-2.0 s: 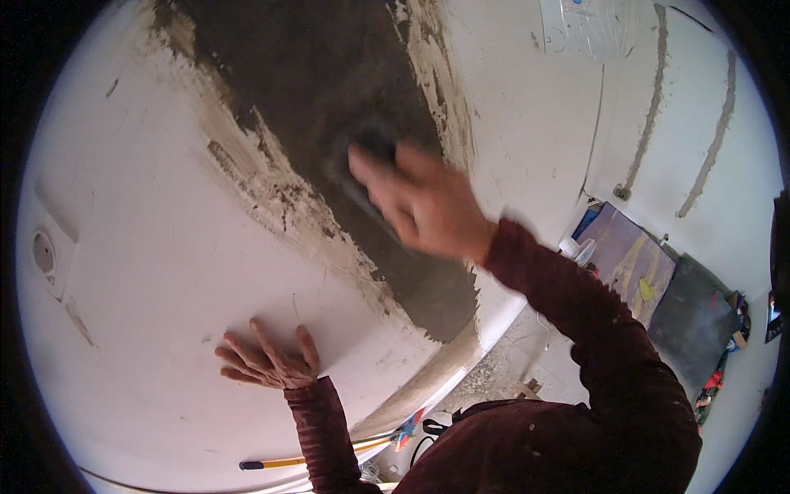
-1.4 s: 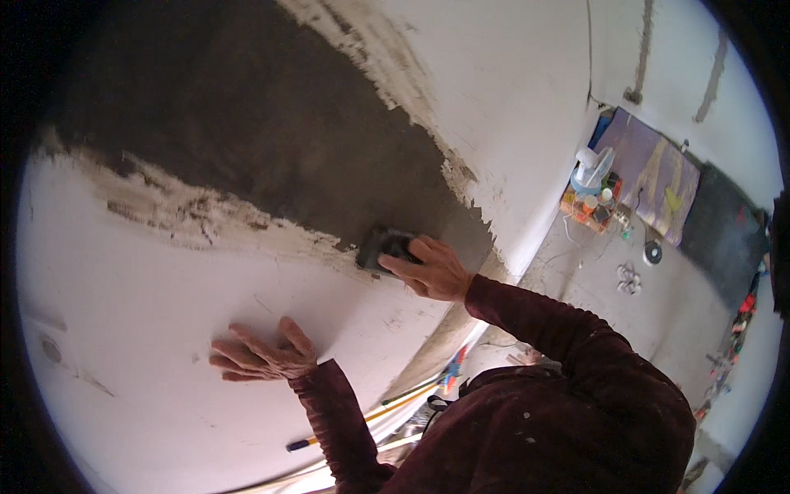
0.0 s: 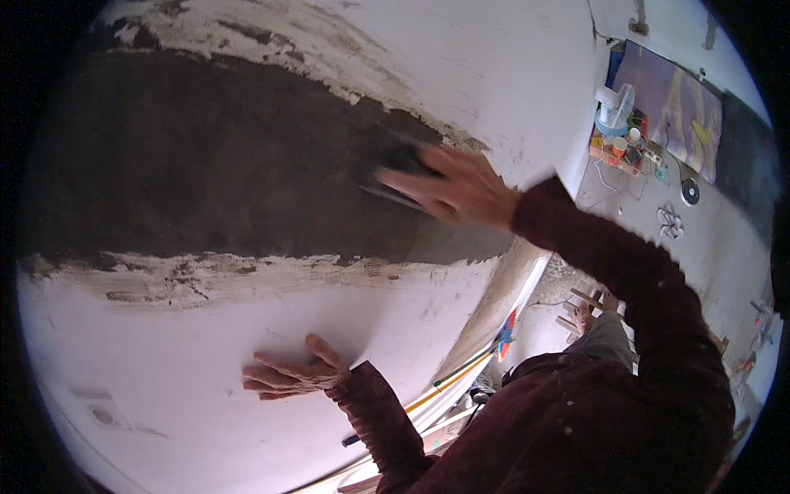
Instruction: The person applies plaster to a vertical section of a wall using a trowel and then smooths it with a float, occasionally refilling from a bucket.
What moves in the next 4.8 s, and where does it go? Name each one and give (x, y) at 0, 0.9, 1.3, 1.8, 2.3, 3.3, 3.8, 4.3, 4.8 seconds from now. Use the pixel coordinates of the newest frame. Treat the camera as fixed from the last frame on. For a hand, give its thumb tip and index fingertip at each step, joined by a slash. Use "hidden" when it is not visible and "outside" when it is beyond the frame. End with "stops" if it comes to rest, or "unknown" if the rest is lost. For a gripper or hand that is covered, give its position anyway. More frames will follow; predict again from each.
black plastering float: (397, 173) (371, 210) (417, 212) (206, 117) (415, 187) (455, 163) (334, 135) (432, 181) (436, 162)
left hand: (309, 334)/(253, 353) (308, 328)/(250, 347) (309, 331)/(251, 352) (305, 320)/(247, 338) (315, 328)/(253, 348) stops
right hand: (399, 181)/(356, 167) (376, 237)/(330, 222) (413, 226)/(381, 218) (204, 111)/(188, 93) (424, 209)/(390, 193) (454, 173)/(422, 162) (340, 153)/(301, 118) (431, 186)/(416, 155) (426, 179)/(411, 152)

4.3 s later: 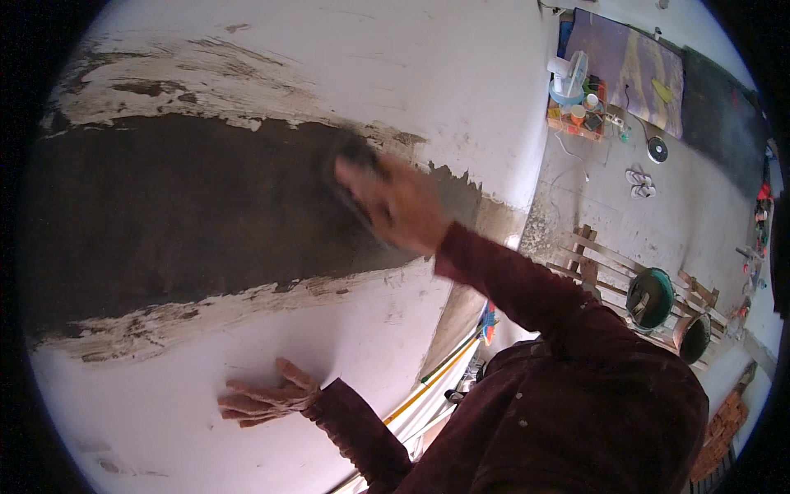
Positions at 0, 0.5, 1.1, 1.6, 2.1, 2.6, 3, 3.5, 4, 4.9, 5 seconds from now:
black plastering float: (364, 188) (364, 167) (361, 246) (367, 249) (353, 177) (314, 227) (326, 239) (221, 213) (143, 225) (574, 187) (551, 199)
left hand: (276, 358)/(224, 383) (279, 358)/(224, 381) (279, 356)/(227, 376) (278, 357)/(226, 379) (278, 361)/(227, 381) (281, 358)/(232, 375) (281, 356)/(234, 370) (286, 350)/(245, 363) (282, 351)/(233, 360) (362, 263)/(304, 229) (370, 278)/(315, 253)
right hand: (365, 193)/(341, 164) (358, 187)/(335, 163) (366, 246)/(346, 226) (367, 265)/(343, 251) (350, 197)/(332, 164) (309, 225)/(283, 198) (318, 236)/(289, 219) (211, 204)/(171, 192) (140, 230)/(110, 235) (571, 162)/(553, 164) (546, 171)/(524, 167)

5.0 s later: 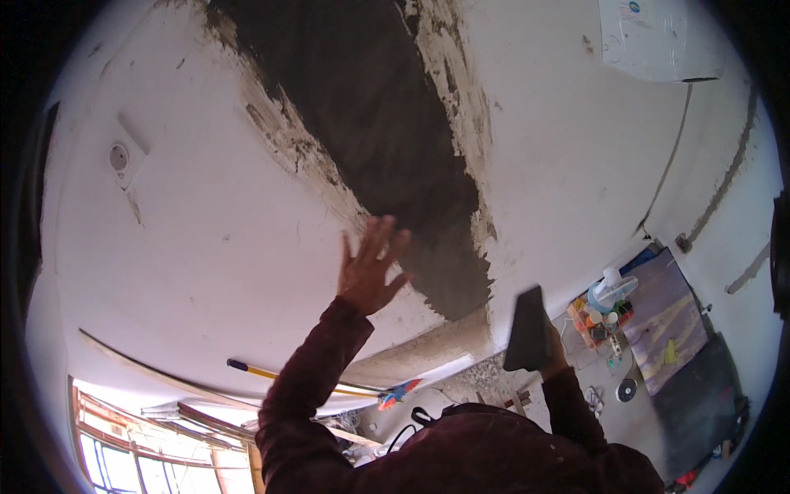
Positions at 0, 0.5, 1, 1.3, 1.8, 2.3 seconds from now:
black plastering float: (527, 331) (390, 198) (396, 165) (391, 171) (406, 152) (399, 234)
left hand: (400, 275)/(393, 232) (278, 286)/(242, 280) (278, 295)/(241, 284) (279, 293)/(244, 284) unknown
right hand: (538, 313)/(528, 301) (395, 201)/(371, 179) (395, 178)/(377, 150) (392, 173)/(378, 144) (402, 144)/(391, 114) (400, 229)/(386, 204)

